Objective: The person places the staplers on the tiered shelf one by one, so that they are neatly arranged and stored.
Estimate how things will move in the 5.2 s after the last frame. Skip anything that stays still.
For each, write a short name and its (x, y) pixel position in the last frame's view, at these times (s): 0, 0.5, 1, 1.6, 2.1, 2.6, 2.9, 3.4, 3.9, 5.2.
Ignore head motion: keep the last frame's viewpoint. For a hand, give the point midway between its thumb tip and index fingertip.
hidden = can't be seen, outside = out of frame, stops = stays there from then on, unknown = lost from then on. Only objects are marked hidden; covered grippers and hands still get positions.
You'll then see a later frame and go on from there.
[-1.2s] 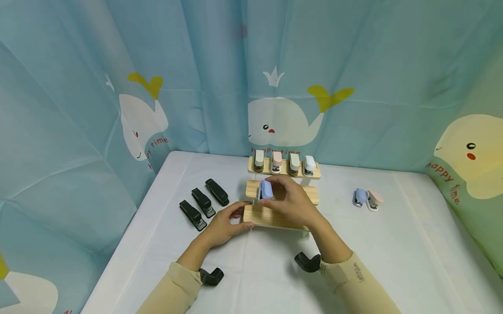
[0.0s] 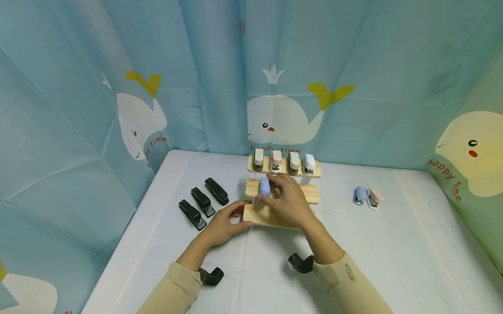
right hand: (271, 186) (274, 187) (281, 190) (300, 192) (320, 189) (344, 184) (352, 184) (364, 188) (369, 192) (370, 192)

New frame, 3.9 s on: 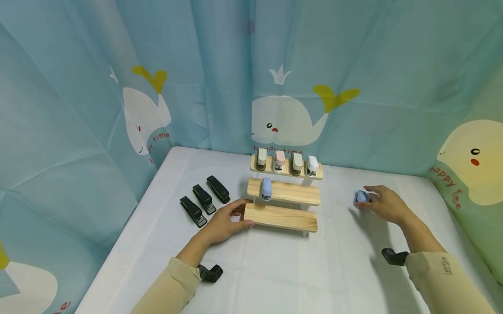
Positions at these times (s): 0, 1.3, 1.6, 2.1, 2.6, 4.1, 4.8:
small blue stapler: (362, 198) (360, 199) (361, 199) (361, 198) (361, 199) (353, 199) (350, 198)
right hand: (370, 195) (371, 196) (371, 197) (369, 197) (368, 197) (360, 197) (357, 197)

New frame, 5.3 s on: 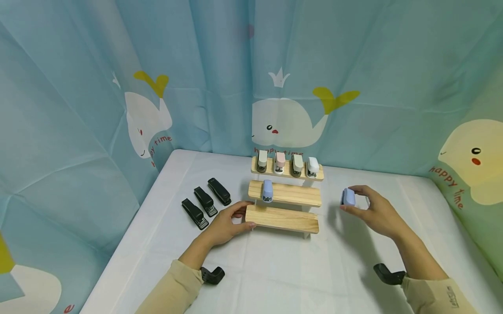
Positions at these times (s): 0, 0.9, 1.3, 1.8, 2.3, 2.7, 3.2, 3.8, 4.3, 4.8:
small blue stapler: (348, 198) (343, 196) (338, 195) (331, 196) (323, 195) (316, 194) (307, 194) (294, 194) (288, 193) (286, 191)
right hand: (355, 197) (350, 195) (346, 195) (338, 196) (330, 195) (322, 194) (314, 194) (301, 195) (294, 194) (293, 191)

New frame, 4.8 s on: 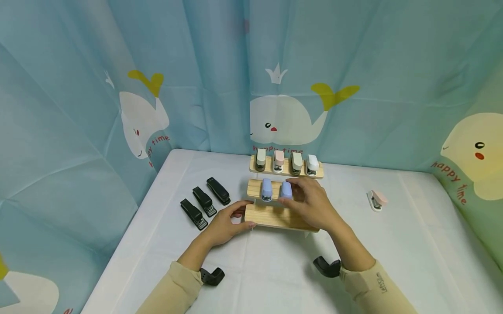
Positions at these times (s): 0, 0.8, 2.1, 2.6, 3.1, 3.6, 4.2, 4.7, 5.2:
right hand: (292, 190) (294, 188) (313, 192) (328, 190) (347, 188) (359, 189) (368, 191) (373, 193) (382, 193)

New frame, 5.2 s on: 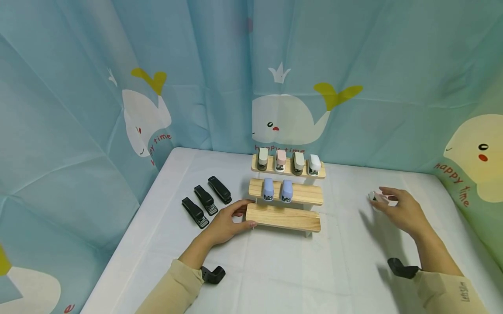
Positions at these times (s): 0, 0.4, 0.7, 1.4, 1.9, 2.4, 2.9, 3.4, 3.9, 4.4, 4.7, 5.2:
small pink stapler: (379, 199) (379, 200) (380, 200) (379, 199) (379, 200) (379, 200) (377, 201) (377, 203) (371, 202) (366, 201) (364, 199) (361, 198)
right hand: (384, 194) (389, 198) (390, 200) (390, 198) (387, 197) (386, 199) (386, 201) (387, 201) (380, 200) (372, 199) (370, 198) (367, 197)

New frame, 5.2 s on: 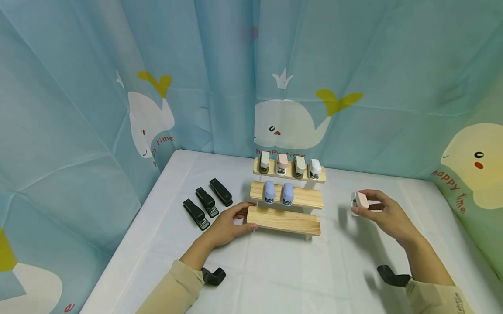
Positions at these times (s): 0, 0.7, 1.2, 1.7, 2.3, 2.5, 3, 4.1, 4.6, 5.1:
small pink stapler: (360, 201) (354, 198) (350, 198) (344, 196) (334, 197) (329, 196) (320, 197) (306, 194) stops
right hand: (366, 201) (360, 198) (356, 197) (350, 197) (338, 196) (334, 196) (325, 198) (310, 194) stops

